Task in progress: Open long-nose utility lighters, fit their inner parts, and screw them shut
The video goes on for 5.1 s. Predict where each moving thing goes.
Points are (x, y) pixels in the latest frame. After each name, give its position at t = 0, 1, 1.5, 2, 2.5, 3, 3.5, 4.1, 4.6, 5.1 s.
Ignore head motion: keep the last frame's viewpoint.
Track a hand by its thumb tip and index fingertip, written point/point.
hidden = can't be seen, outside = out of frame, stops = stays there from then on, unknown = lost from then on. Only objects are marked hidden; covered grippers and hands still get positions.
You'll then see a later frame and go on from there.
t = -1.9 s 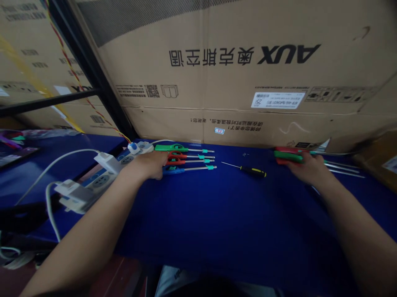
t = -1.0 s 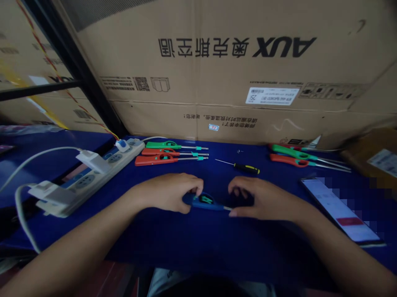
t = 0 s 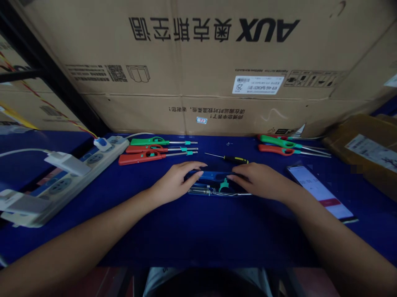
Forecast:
blue lighter body shell: (210, 191) (210, 193) (210, 193) (212, 197) stops
green plastic trigger: (224, 185) (232, 177) stops
metal nozzle tube with wires: (244, 194) (244, 194) (230, 193) (231, 186) (231, 188) (232, 189) (238, 187) (252, 189) (248, 182) (241, 183)
left hand: (202, 174)/(207, 167) (203, 196)/(209, 188) (209, 199)/(212, 188) (210, 200)/(210, 189) (210, 195)/(211, 191) (209, 193)/(212, 191) (204, 189)/(207, 187) (212, 214)/(208, 196) (210, 205)/(208, 194) (200, 174)/(198, 175)
right hand: (229, 178)/(238, 184) (233, 179)/(231, 177) (224, 186)/(224, 188) (229, 181)/(229, 181) (225, 191)/(224, 195) (225, 192)/(227, 197) (228, 190)/(231, 197) (247, 190)/(244, 191) (241, 181)/(238, 186) (232, 173)/(238, 177)

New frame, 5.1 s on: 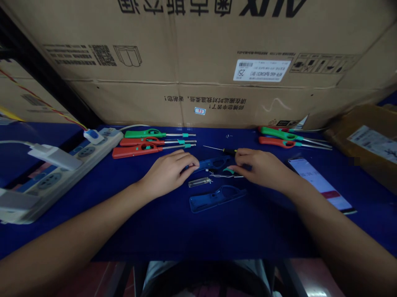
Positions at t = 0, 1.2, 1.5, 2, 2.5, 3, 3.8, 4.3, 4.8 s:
blue lighter body shell: (216, 198) (216, 195) (213, 188) (214, 189) (214, 189) (210, 190) (209, 190) (213, 189) (213, 189)
green plastic trigger: (229, 170) (230, 167) (230, 165) (229, 166) (233, 168) hidden hidden (231, 167) (221, 168)
metal nozzle tube with wires: (241, 177) (237, 177) (237, 177) (237, 177) (231, 174) (243, 180) (242, 184) (248, 185) (248, 185)
left hand: (199, 167)/(197, 168) (207, 205)/(200, 193) (204, 197)/(200, 185) (202, 173)/(203, 171) (207, 177)/(208, 170) (209, 200)/(204, 186) (207, 197)/(215, 187) (207, 196)/(214, 186) (210, 183)/(215, 168)
right hand: (231, 166)/(237, 170) (232, 170)/(226, 165) (233, 169)/(229, 165) (230, 168)/(225, 163) (225, 173)/(225, 174) (231, 182)/(230, 185) (220, 185)/(219, 192) (236, 170)/(230, 164) (231, 169)/(229, 171)

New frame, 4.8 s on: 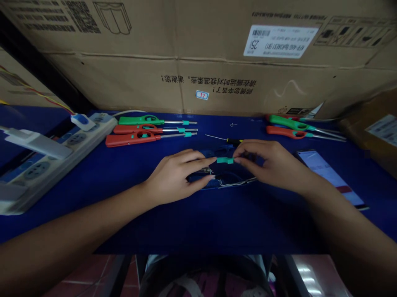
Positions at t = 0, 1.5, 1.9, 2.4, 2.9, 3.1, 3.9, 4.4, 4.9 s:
green plastic trigger: (225, 160) (214, 160) (218, 171) (228, 165) (229, 179) (228, 179) (230, 174) (228, 178) (227, 179)
left hand: (212, 176)/(218, 160) (211, 165)/(214, 156) (215, 175)/(222, 168) (215, 191)/(217, 170) (209, 189)/(214, 177) (209, 189)/(216, 179) (212, 188)/(219, 175) (212, 188)/(217, 179) (212, 189)/(217, 180)
right hand: (235, 161)/(233, 163) (223, 167)/(223, 167) (220, 181)/(216, 164) (230, 171)/(223, 165) (233, 183)/(227, 175) (234, 183)/(229, 177) (234, 179)/(230, 172) (233, 181)/(230, 178) (231, 180)/(227, 178)

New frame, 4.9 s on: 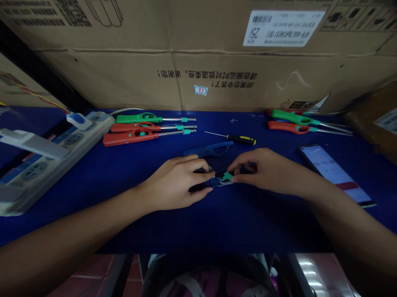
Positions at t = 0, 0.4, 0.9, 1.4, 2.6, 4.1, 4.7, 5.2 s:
left hand: (212, 187)/(217, 178) (212, 188)/(217, 178) (212, 187)/(216, 179) (212, 188)/(216, 179) (209, 189)/(227, 177) (209, 190)/(225, 177) (209, 190)/(224, 178) (208, 190)/(226, 183)
right hand: (231, 178)/(227, 176) (234, 176)/(232, 180) (241, 174)/(241, 181) (238, 174)/(239, 181) (247, 182)/(243, 186) (240, 179)/(240, 186) (240, 180)/(237, 189) (235, 182)/(237, 183)

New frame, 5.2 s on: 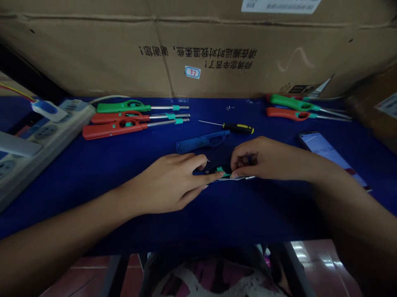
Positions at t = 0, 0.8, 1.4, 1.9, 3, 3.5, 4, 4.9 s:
metal nozzle tube with wires: (251, 177) (259, 173) (265, 170) (264, 166) (252, 168) (246, 172) (245, 174) (252, 173)
left hand: (204, 184)/(223, 175) (205, 184)/(222, 173) (204, 183)/(222, 172) (204, 183)/(222, 172) (203, 183)/(222, 171) (203, 183)/(221, 171) (203, 183)/(221, 171) (202, 184)/(216, 182)
right hand: (232, 174)/(234, 175) (225, 164)/(232, 167) (252, 175)/(251, 177) (246, 173)/(243, 172) (237, 176)/(234, 178) (231, 178)/(229, 180) (231, 176)/(230, 182) (237, 176)/(228, 182)

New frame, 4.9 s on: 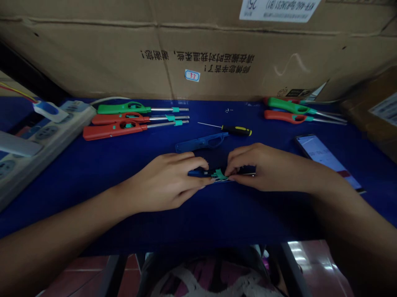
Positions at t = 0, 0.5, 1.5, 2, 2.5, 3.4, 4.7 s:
lighter fuel tank: hidden hidden (197, 160) (201, 166) (202, 168) stops
left hand: (201, 185)/(214, 183) (208, 183)/(211, 170) (193, 160)/(199, 159) (200, 168)/(207, 164) (199, 168)/(212, 166) (196, 163)/(206, 174) (196, 166)/(202, 178)
right hand: (234, 177)/(226, 183) (229, 177)/(222, 177) (227, 177)/(223, 180) (222, 175)/(220, 178) stops

